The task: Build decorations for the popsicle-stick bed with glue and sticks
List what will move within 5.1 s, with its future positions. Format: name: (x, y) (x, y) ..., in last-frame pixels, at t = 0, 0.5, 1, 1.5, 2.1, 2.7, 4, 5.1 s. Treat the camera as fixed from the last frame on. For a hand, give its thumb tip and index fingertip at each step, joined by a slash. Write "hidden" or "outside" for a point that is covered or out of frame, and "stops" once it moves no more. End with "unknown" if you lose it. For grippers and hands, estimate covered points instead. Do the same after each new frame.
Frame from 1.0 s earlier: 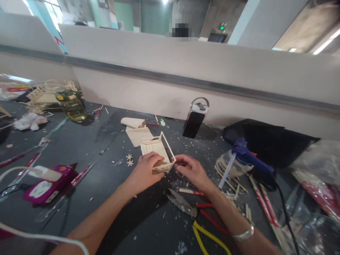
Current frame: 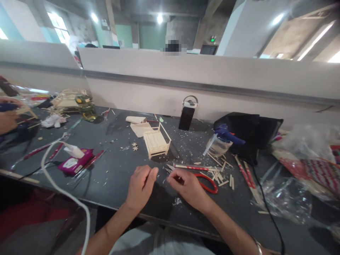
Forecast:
popsicle-stick bed: (157, 142) (156, 139) (156, 137) (157, 137) (155, 135) (152, 129) (153, 128) (155, 131)
left hand: (154, 169)/(153, 179) (152, 154)/(154, 139) (156, 151)/(160, 149) (159, 151)/(160, 151) (156, 145)/(156, 146) (152, 130)/(151, 126) (154, 129)/(154, 123) (153, 130)/(153, 124)
right hand: (168, 178)/(170, 181) (171, 147)/(171, 144) (166, 148)/(166, 147) (172, 146)/(171, 150) (166, 143)/(164, 144) (161, 131)/(161, 133) (163, 121)/(162, 125) (163, 129)/(162, 131)

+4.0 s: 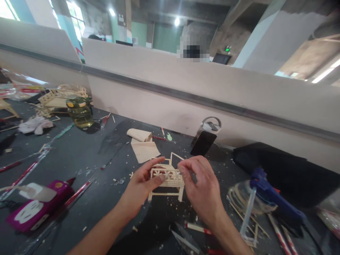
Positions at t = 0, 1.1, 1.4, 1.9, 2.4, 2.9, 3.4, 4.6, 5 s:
right hand: (183, 166)/(180, 171) (181, 174)/(177, 173) (182, 173)/(179, 171) (175, 178)/(171, 176) (174, 173)/(171, 173) (178, 170)/(175, 177) (177, 168)/(176, 162) (182, 170)/(180, 172) (183, 193)/(184, 190)

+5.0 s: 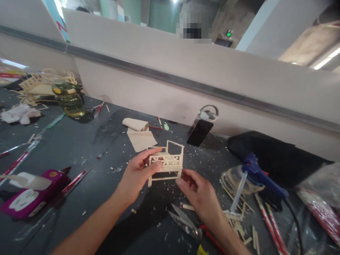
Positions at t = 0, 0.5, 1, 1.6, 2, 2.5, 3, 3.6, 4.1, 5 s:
popsicle-stick bed: (166, 164) (166, 164) (166, 163) (167, 163) (169, 169) (169, 177) (167, 183) (167, 179) (178, 162) (178, 162)
scissors with red and yellow handles: (198, 233) (198, 233) (198, 233) (198, 233) (198, 233) (198, 233) (198, 233) (198, 233) (214, 254) outside
sticks in a red paper wrapper: (189, 208) (189, 208) (189, 208) (189, 208) (189, 208) (189, 208) (189, 208) (189, 208) (189, 208) (202, 227)
left hand: (163, 162)/(162, 150) (161, 160)/(162, 150) (162, 160)/(162, 150) (162, 161)/(162, 152) (166, 168)/(167, 156) (165, 192)/(167, 179) (137, 229)/(136, 201) (152, 211)/(154, 186) (174, 187)/(171, 169) (179, 249)/(192, 230)
right hand: (179, 178)/(180, 176) (177, 204)/(183, 220) (178, 181)/(175, 189) (179, 235)/(188, 246) (149, 195)/(150, 195) outside outside/(162, 236) outside/(178, 248) outside/(215, 242) (213, 230)/(207, 215)

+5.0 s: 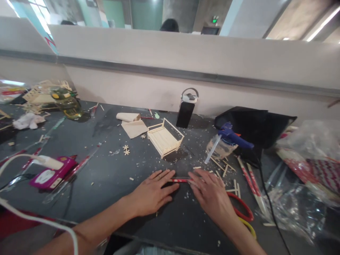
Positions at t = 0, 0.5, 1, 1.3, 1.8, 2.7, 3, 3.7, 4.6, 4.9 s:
sticks in a red paper wrapper: (185, 181) (189, 178) (193, 169) (187, 167) stops
left hand: (169, 200)/(179, 186) (134, 196)/(143, 181) (143, 203)/(152, 183) (104, 222)/(110, 214) (104, 230)/(115, 233) unknown
right hand: (197, 185)/(192, 176) (200, 180)/(197, 171) (194, 168)/(192, 166) (153, 205)/(160, 172) (112, 225)/(118, 185) outside/(59, 253) outside (154, 183)/(151, 178) (182, 137)/(181, 134) (183, 141)/(184, 137)

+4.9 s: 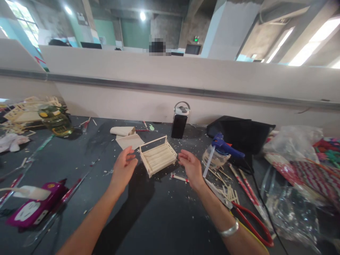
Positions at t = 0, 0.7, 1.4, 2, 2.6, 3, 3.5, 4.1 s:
popsicle-stick bed: (158, 157) (161, 166) stops
left hand: (138, 160)/(135, 148) (142, 166)/(147, 161) (162, 149)/(164, 145) (162, 149)/(163, 150) stops
right hand: (180, 153)/(180, 149) (175, 154)/(175, 150) (165, 143)/(164, 147) (164, 145)/(164, 148) (177, 140)/(175, 148) (178, 154)/(178, 152) (177, 156)/(176, 159) (176, 155)/(178, 152)

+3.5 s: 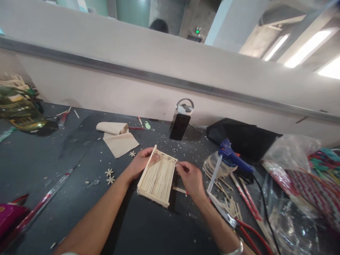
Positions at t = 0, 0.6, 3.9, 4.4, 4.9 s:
popsicle-stick bed: (157, 178) (157, 178) (152, 163) (156, 176) (173, 194)
scissors with red and yellow handles: (232, 222) (232, 222) hidden hidden (270, 203)
left hand: (161, 156)/(160, 156) (161, 156)/(160, 156) (166, 138)/(170, 137) (173, 147)/(177, 148) (194, 161)/(199, 164)
right hand: (177, 164)/(175, 166) (175, 162)/(177, 157) unknown

